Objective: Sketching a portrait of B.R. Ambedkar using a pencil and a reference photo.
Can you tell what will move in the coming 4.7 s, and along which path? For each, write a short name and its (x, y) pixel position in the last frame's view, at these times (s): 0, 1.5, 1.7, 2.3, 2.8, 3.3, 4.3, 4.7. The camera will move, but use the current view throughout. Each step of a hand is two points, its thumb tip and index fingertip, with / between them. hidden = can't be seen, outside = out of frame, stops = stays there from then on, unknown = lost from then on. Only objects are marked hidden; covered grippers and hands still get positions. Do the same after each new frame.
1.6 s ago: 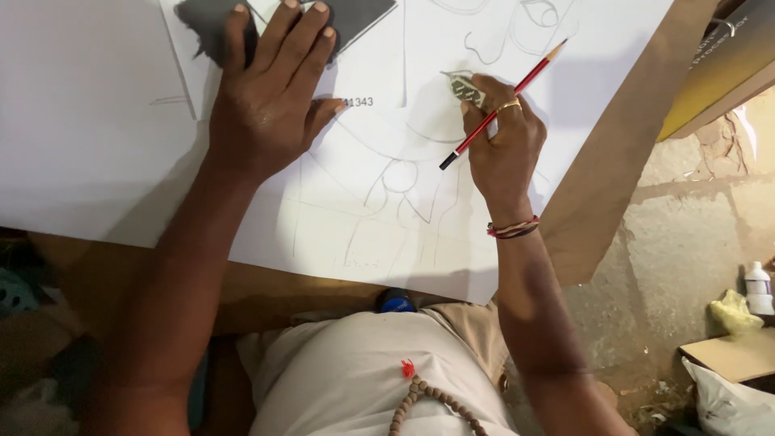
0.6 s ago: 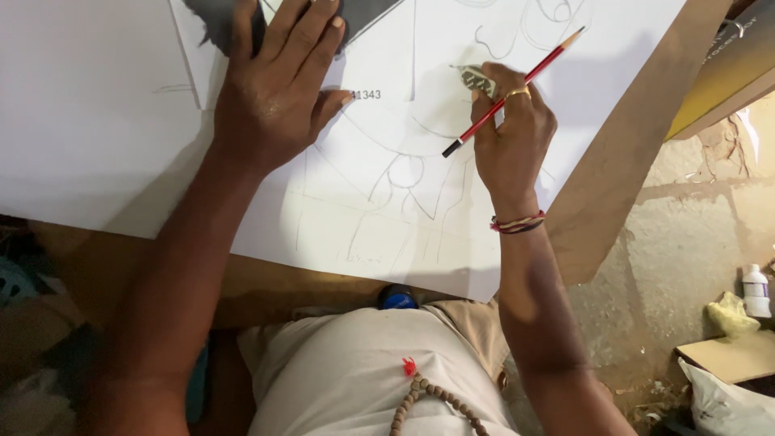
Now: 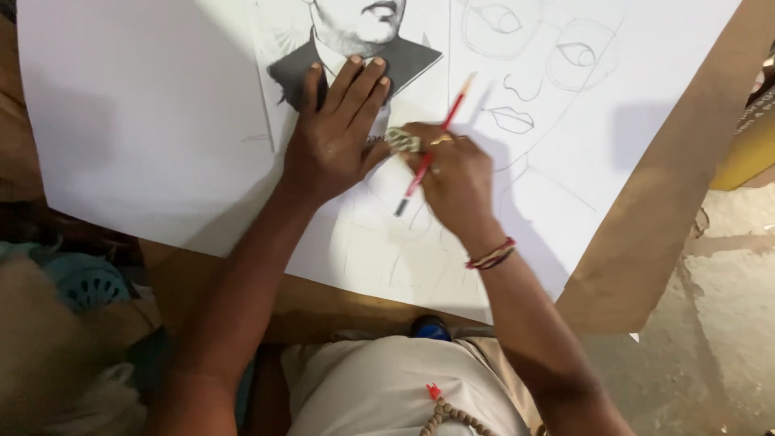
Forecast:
red pencil: (435, 145) (559, 153) (552, 148) (545, 146) (548, 147) (550, 156) (563, 166) (564, 167)
white eraser in patterned sleeve: (402, 142) (361, 139) (362, 135) stops
printed reference portrait photo: (352, 30) (339, 85) (341, 90) (342, 96) (342, 97) (345, 94) (345, 90) (347, 87)
left hand: (394, 146)/(382, 84) (374, 125)/(366, 88) (373, 126)/(370, 82) (367, 123)/(368, 84) (367, 124)/(367, 83) (373, 122)/(371, 81) stops
right hand: (409, 150)/(407, 127) (541, 138)/(533, 134) (526, 132)/(527, 127) (517, 132)/(520, 126) (519, 132)/(521, 128) (523, 141)/(527, 137) (538, 150)/(539, 146) (539, 151)/(541, 146)

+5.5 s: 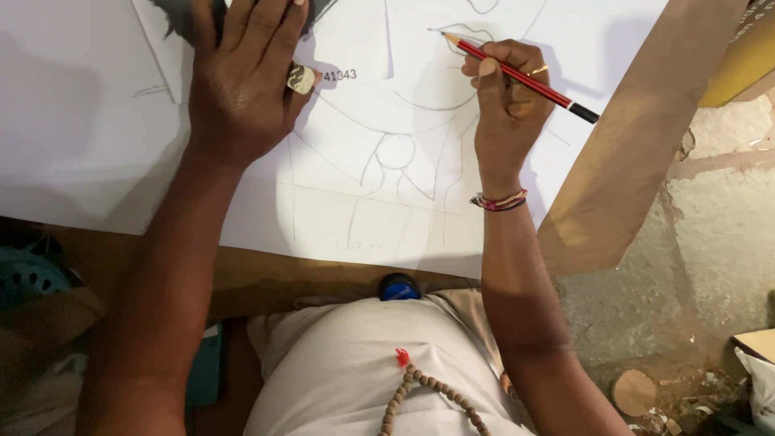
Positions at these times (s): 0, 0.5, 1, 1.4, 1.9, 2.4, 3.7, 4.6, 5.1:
red pencil: (519, 76) (508, 74) (572, 138) (565, 247) (513, 114) (496, 92) (588, 239) (601, 191) (603, 195)
white eraser in patterned sleeve: (300, 79) (303, 81) (303, 83) (304, 79) (308, 79) (306, 80) (304, 75) (311, 75) (266, 196)
printed reference portrait photo: (260, 12) (265, 14) (263, 5) outside outside outside outside outside (167, 46)
left hand: (308, 65)/(294, 8) (314, 63)/(298, 9) (315, 64)/(301, 6) (317, 59)/(299, 6) (322, 60)/(306, 3) (319, 61)/(304, 5) (320, 54)/(301, 0) (326, 58)/(309, 3) (279, 185)/(254, 135)
right hand: (488, 59)/(491, 53) (473, 59)/(476, 51) (557, 119)/(554, 111) (554, 227)/(560, 216) (492, 96)/(485, 83) (471, 72)/(474, 64) (573, 222)/(580, 213) (576, 179)/(595, 168) (579, 182)/(599, 173)

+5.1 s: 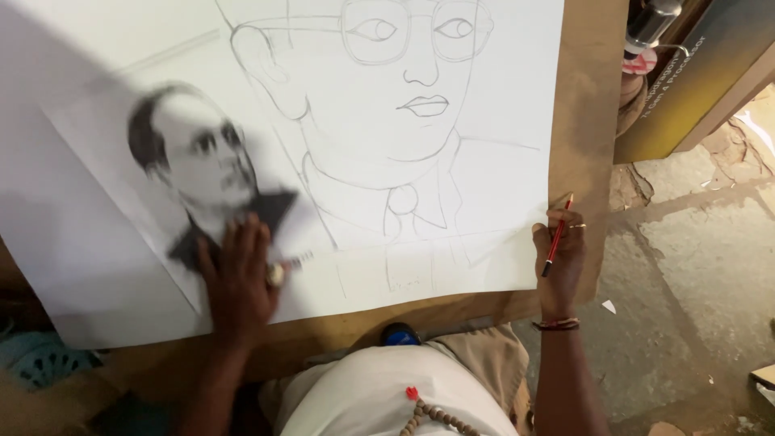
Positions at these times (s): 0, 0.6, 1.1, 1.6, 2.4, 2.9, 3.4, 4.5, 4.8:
red pencil: (557, 235) (559, 244) (560, 247) (549, 252) (399, 276) (401, 268) (360, 261) (357, 255) (354, 253)
white eraser in patterned sleeve: (275, 275) (292, 328) (286, 320) (298, 339) (298, 296) (300, 278) (313, 274) (294, 242) (301, 245)
printed reference portrait photo: (196, 173) (233, 233) (226, 218) (243, 239) (244, 190) (252, 167) (264, 165) (263, 156) (260, 156)
large white sheet with pencil sketch: (272, 107) (272, 107) (272, 107) (272, 107) (283, 78) (282, 80) (281, 83) (275, 95) (275, 95)
left hand: (285, 264)/(262, 227) (294, 326)/(287, 287) (284, 313)/(280, 276) (299, 341)/(291, 298) (282, 290)/(290, 255) (294, 272)/(294, 236) (316, 270)/(307, 233) (296, 245)/(289, 229) (315, 237)/(296, 239)
right hand: (535, 226)/(548, 217) (536, 236)/(551, 225) (538, 239)/(553, 228) (531, 239)/(558, 223) (396, 281)/(386, 267) (391, 271)/(386, 256) (346, 272)/(343, 248) (341, 263)/(340, 240) (340, 263)/(338, 241)

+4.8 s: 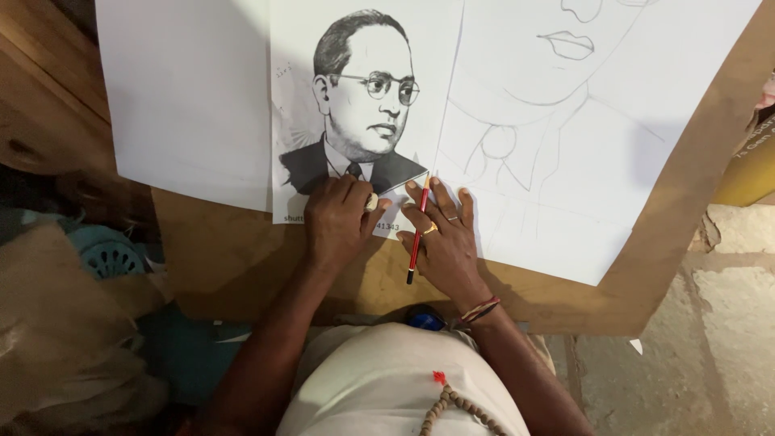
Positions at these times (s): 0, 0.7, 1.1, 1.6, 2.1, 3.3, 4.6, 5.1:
red pencil: (418, 228) (418, 228) (420, 235) (462, 265) (471, 267) (469, 272) (605, 144) (642, 178)
white eraser in patterned sleeve: (371, 202) hidden hidden hidden hidden hidden (330, 231) (327, 234)
printed reference portrait photo: (360, 99) (362, 103) (361, 108) (348, 117) (311, 135) (312, 128) (305, 129) (301, 133)
left hand: (387, 199)/(368, 195) (367, 184)/(364, 173) (374, 192)/(362, 160) (369, 199)/(354, 161) (346, 216)/(327, 179) (352, 216)/(329, 176) (350, 226)/(325, 189) (347, 230)/(321, 192)
right hand: (400, 234)/(406, 211) (401, 236)/(406, 211) (404, 236)/(407, 212) (445, 266)/(452, 243) (453, 270)/(463, 251) (454, 268)/(462, 249) (591, 120)/(596, 117) (640, 162)/(645, 150)

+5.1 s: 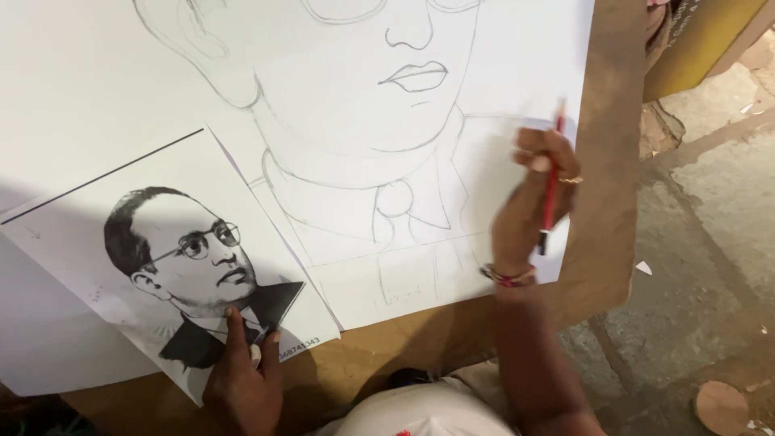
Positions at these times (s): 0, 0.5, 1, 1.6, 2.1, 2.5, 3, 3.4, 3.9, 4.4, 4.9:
red pencil: (551, 177) (581, 271) (571, 276) (500, 310) (455, 305) (452, 306) (449, 311) (452, 312) (557, 259) (556, 277) (546, 283)
printed reference portrait photo: (179, 263) (175, 259) (172, 259) (198, 247) (185, 252) (182, 253) (178, 260) (177, 258) (178, 260) (181, 264) (174, 271)
left hand: (277, 336)/(231, 311) (276, 333)/(230, 307) (270, 323)/(225, 298) (282, 322)/(236, 295) (274, 325)/(225, 302) (272, 324)/(222, 301) (270, 328)/(226, 303) (270, 326)/(230, 299) (269, 324)/(229, 297) (266, 328)/(228, 299) (261, 334)/(222, 304)
right hand: (542, 160)/(544, 144) (565, 254)/(576, 233) (548, 267)/(567, 244) (472, 305)/(490, 277) (433, 315)/(439, 283) (431, 314)/(434, 287) (426, 318)/(433, 289) (434, 316)/(437, 290) (530, 251)/(553, 228) (533, 266)/(556, 242) (523, 276)/(546, 252)

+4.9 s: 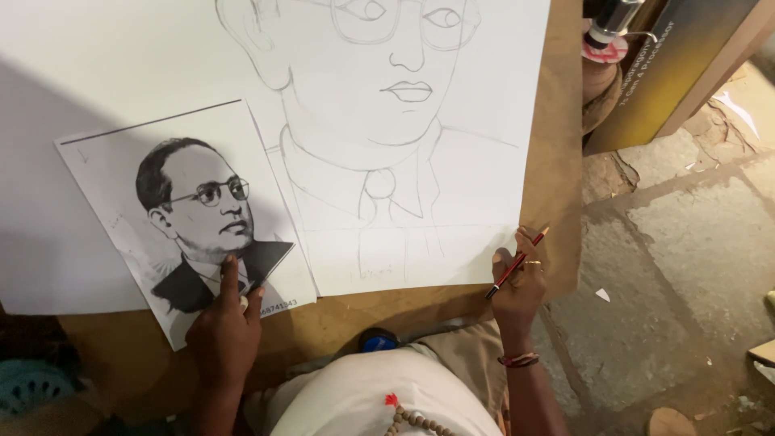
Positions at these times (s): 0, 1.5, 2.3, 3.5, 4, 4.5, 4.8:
red pencil: (517, 262) (511, 253) (503, 103) (483, 75) (498, 114) (491, 109) (489, 110)
white eraser in patterned sleeve: (243, 303) hidden (249, 308) (246, 303) (245, 311) (244, 319) (248, 319)
printed reference portrait photo: (193, 222) (201, 214) (196, 221) (199, 218) (189, 227) (180, 231) (183, 232)
left hand: (260, 292)/(230, 258) (266, 289)/(232, 255) (265, 297)/(234, 265) (264, 294)/(228, 260) (266, 306)/(237, 272) (262, 308)/(231, 275) (263, 308)/(231, 274)
right hand: (498, 255)/(518, 235) (491, 252)/(510, 229) (484, 92)/(479, 90) (497, 83)/(478, 92) (480, 107)/(485, 101) (471, 97)/(469, 97) (469, 98)/(468, 97)

